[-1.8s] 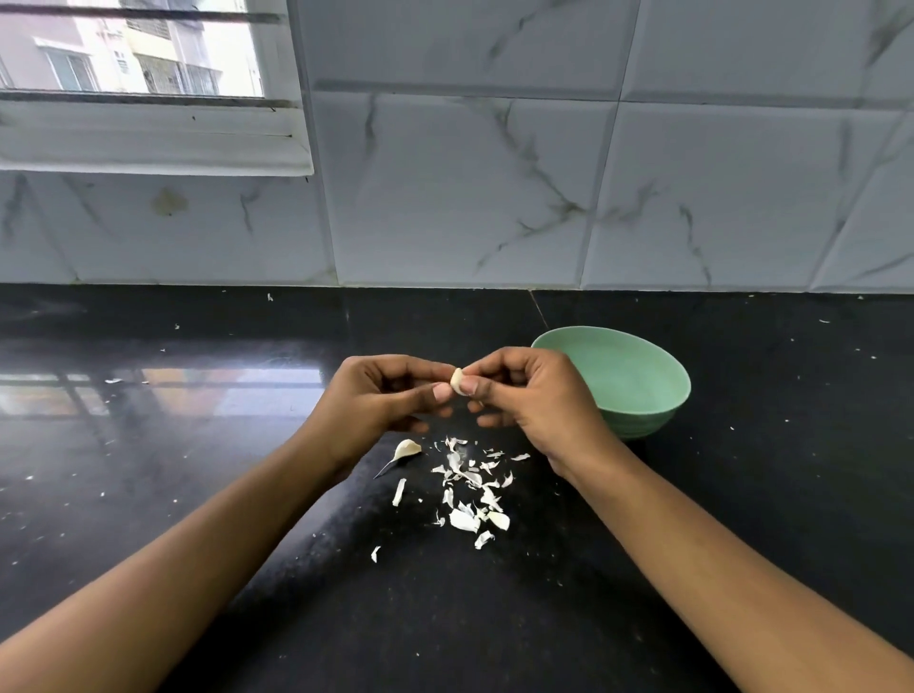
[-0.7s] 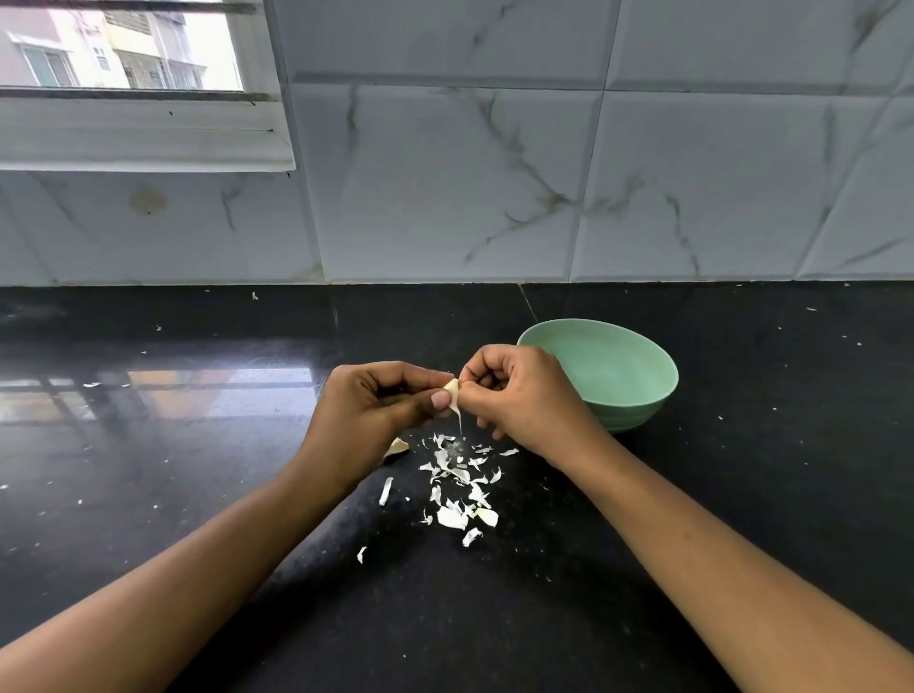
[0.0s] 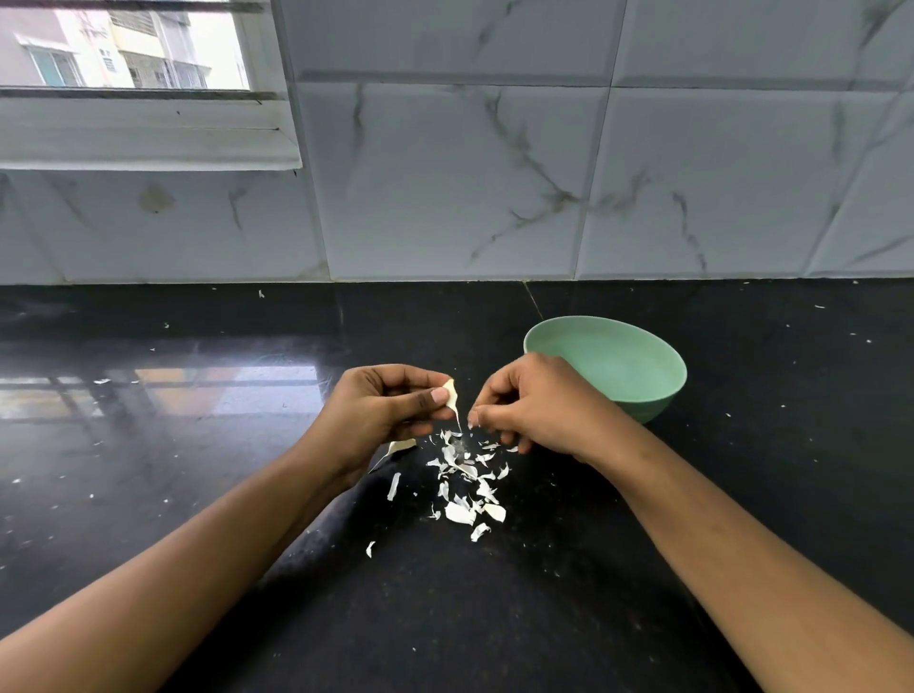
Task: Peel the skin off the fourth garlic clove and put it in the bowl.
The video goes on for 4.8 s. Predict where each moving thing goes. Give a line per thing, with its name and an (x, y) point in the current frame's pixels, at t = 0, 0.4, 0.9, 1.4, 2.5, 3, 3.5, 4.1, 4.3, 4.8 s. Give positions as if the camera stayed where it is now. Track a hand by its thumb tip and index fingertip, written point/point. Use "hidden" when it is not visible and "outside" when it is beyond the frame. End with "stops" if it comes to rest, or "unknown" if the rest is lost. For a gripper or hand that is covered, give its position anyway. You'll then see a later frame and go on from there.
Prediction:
small garlic clove with a thin tail: (450, 393) (455, 395) (452, 393) (456, 392) (465, 394) (464, 391) (455, 382) (459, 390) (459, 389) (445, 370)
left hand: (446, 397)/(452, 385) (454, 403)/(455, 389) (450, 399)/(450, 387) (453, 399)/(453, 386) (464, 401)/(466, 383) (460, 397)/(463, 381) (453, 391)/(456, 370) (460, 395)/(463, 377) (457, 395)/(462, 375) (439, 379)/(445, 364)
right hand: (469, 414)/(470, 423) (473, 399)/(469, 400) (471, 391)/(488, 375) (466, 380)/(465, 387) (468, 383)/(473, 394) (469, 376)/(473, 392) (464, 373)/(460, 385) (467, 383)/(465, 394) stops

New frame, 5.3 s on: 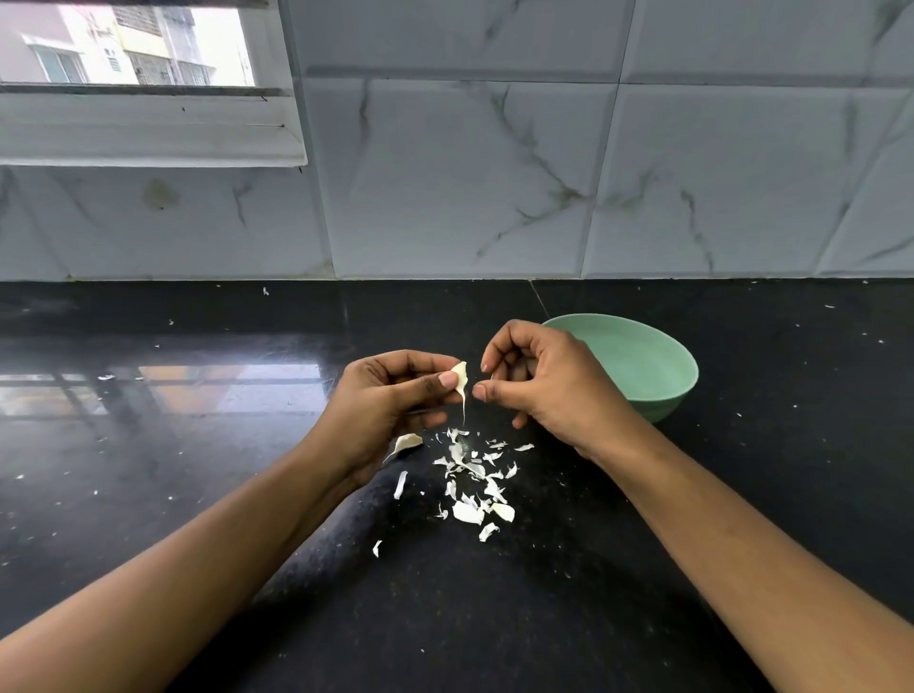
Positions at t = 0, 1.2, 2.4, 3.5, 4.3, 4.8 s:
left hand: (456, 381)/(461, 369) (454, 381)/(459, 369) (461, 382)/(460, 370) (466, 387)/(457, 365) stops
right hand: (469, 391)/(485, 376) (474, 376)/(476, 369) (460, 377)/(478, 339) (470, 367)/(465, 364) (476, 376)/(471, 382) (476, 377)/(475, 384)

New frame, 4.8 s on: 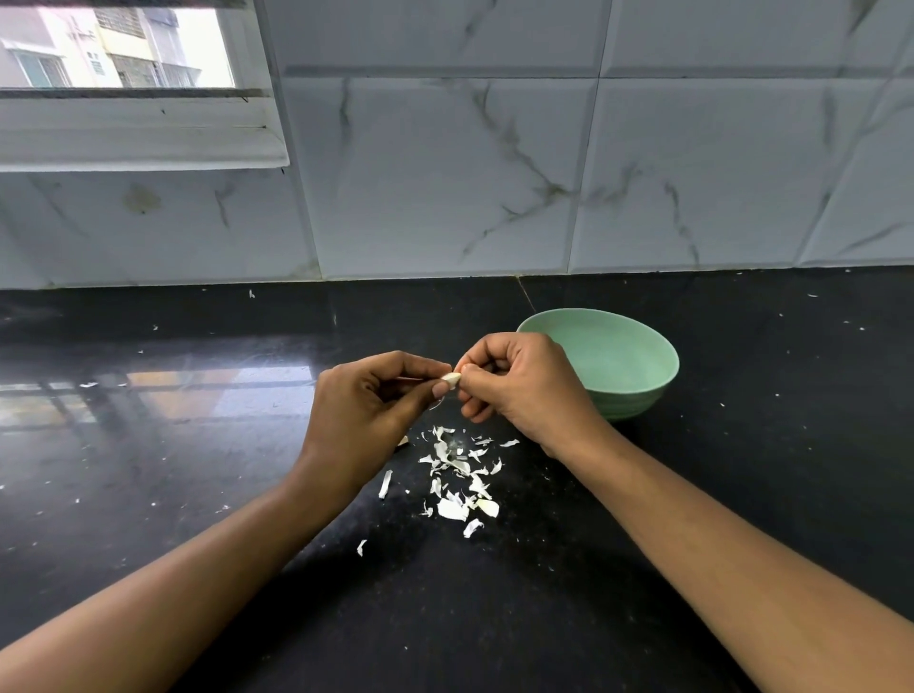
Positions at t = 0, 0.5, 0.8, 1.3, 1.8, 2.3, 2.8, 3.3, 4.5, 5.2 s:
left hand: (452, 389)/(453, 368) (450, 384)/(448, 366) (453, 389)/(453, 367) (448, 390)/(449, 370) (437, 386)/(450, 366) (444, 394)/(448, 383) (441, 429)/(441, 388) (437, 431)/(443, 392) (448, 381)/(444, 367) (459, 395)/(456, 385)
right hand: (458, 374)/(457, 381) (455, 366)/(453, 374) (457, 373)/(455, 382) (456, 372)/(458, 383) (448, 368)/(438, 370) (454, 395)/(447, 378) (477, 398)/(466, 397) (473, 390)/(465, 389) (453, 371)/(447, 373) (447, 386)/(459, 390)

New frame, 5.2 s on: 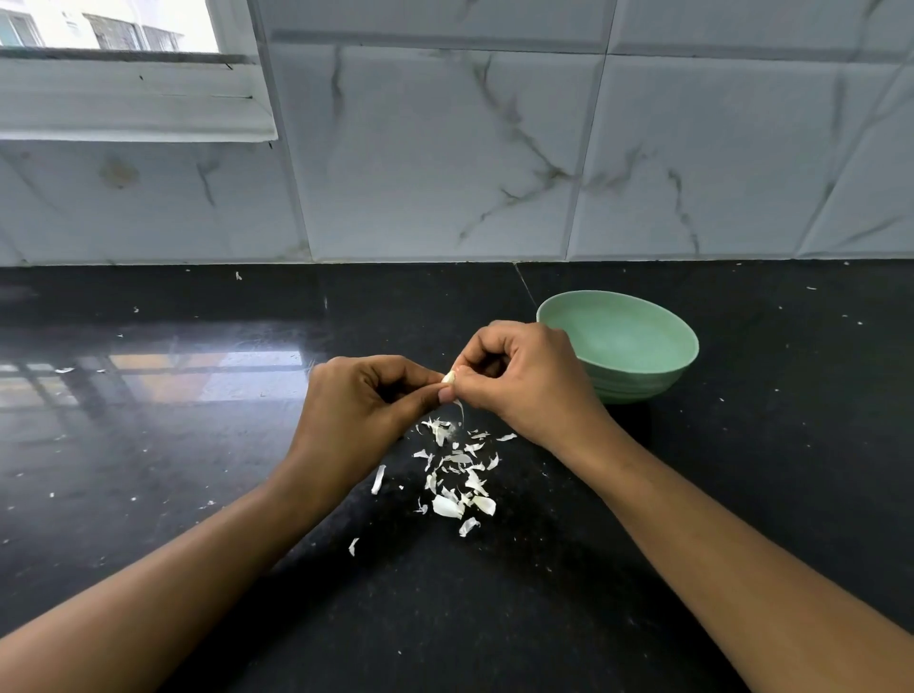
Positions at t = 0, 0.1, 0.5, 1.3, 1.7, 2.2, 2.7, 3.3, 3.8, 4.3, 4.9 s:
left hand: (457, 391)/(453, 379) (458, 394)/(453, 380) (452, 392)/(453, 385) (443, 381)/(446, 373) (449, 386)/(450, 384) (453, 381)/(455, 366) (444, 376)/(454, 371) (439, 380)/(458, 371) (447, 391)/(458, 382) (452, 390)/(462, 379) (443, 383)/(452, 383)
right hand: (444, 380)/(456, 385) (441, 381)/(459, 386) (452, 371)/(459, 380) (450, 386)/(454, 379) (448, 368)/(450, 371) (448, 349)/(453, 359) (448, 347)/(449, 357) (467, 366)/(476, 374) (485, 375)/(459, 385) (468, 381)/(469, 389) (470, 393)/(478, 385)

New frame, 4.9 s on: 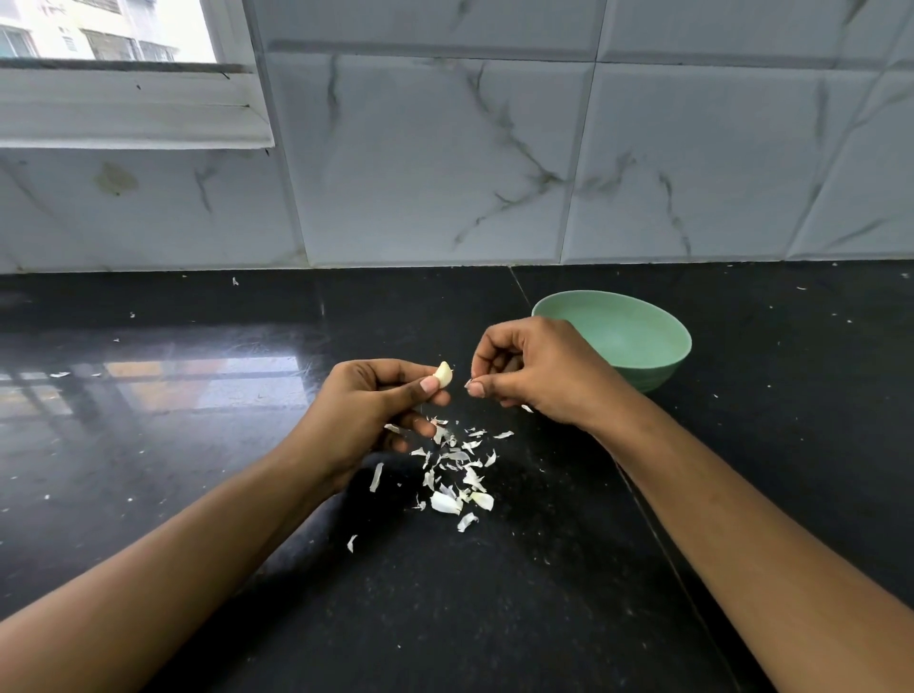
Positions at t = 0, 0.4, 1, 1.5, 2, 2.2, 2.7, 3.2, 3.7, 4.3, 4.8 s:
small garlic clove with a thin tail: (443, 376) (446, 377) (441, 373) (441, 375) (444, 383) (442, 383) (441, 376) (446, 378) (451, 379) (448, 366) (443, 356)
left hand: (440, 380)/(449, 380) (440, 379)/(450, 382) (428, 373)/(440, 378) (434, 374)/(448, 380) (439, 381)/(447, 391) (435, 381)/(445, 391) (432, 380)/(442, 377) (440, 381)/(445, 374) (445, 389)/(451, 375) (437, 376)/(448, 370) (439, 366)/(448, 354)
right hand: (467, 390)/(475, 381) (452, 380)/(444, 360) (441, 378)/(450, 367) (443, 378)/(452, 369) (444, 388)/(453, 380) (445, 393)/(454, 388) (463, 400)/(461, 391) (452, 369)/(452, 378) (445, 379)/(462, 385) (452, 364)/(453, 373) (446, 365)/(443, 380)

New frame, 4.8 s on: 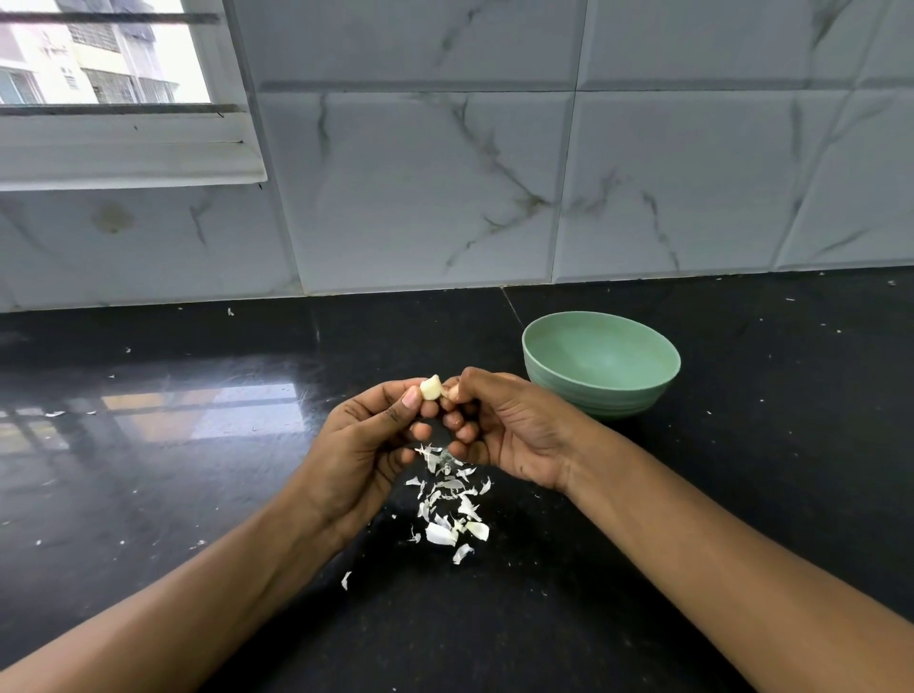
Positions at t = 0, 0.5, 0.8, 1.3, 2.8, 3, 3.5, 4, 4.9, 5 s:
left hand: (426, 400)/(437, 385) (416, 394)/(425, 386) (437, 412)/(437, 402) (434, 415)/(430, 399) (437, 413)/(429, 390) (432, 409)/(428, 386) (425, 408)/(422, 387) (421, 405)/(418, 394) (419, 409)/(424, 425) (418, 409)/(426, 426)
right hand: (437, 395)/(433, 411) (460, 419)/(464, 433) (469, 412)/(462, 411) (441, 406)/(442, 405) (442, 399)/(442, 392) (436, 406)/(442, 398) (451, 406)/(462, 389) (453, 415)/(451, 398) (430, 406)/(436, 402) (432, 402)/(436, 395)

